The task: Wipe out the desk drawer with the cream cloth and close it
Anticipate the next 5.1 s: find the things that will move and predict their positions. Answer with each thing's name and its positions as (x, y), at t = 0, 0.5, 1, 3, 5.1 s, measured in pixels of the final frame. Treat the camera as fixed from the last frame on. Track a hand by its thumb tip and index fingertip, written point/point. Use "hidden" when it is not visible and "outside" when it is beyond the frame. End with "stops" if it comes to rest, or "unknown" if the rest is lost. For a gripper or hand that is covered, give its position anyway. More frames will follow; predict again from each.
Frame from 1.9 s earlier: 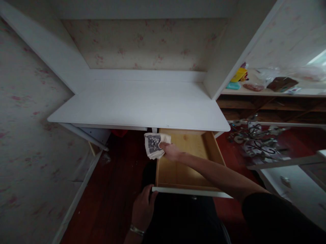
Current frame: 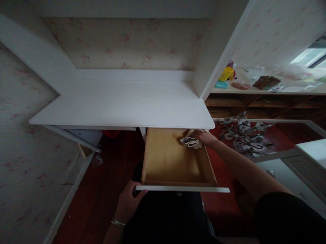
cream printed cloth: (200, 178) (201, 176) (150, 180) (182, 138) (181, 133)
white-fronted wooden desk drawer: (177, 159) (173, 160) hidden (165, 132) (165, 132)
left hand: (144, 191)/(140, 187) (144, 189)/(138, 179) unknown

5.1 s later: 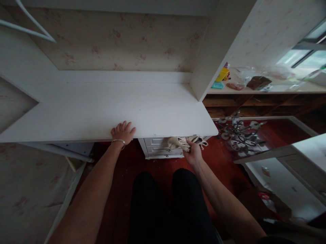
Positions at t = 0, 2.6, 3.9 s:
cream printed cloth: (185, 143) (193, 143) (193, 144)
right hand: (184, 141)/(185, 137) (193, 140)/(194, 136) (195, 139)/(196, 135)

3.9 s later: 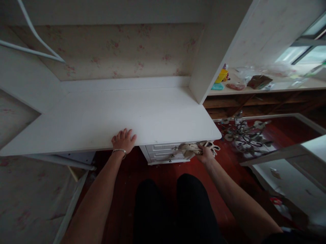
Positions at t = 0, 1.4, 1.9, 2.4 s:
cream printed cloth: (196, 149) (144, 116) stops
right hand: (198, 144)/(199, 140) (151, 129)/(149, 131) (210, 137)/(209, 131) (209, 139)/(209, 131)

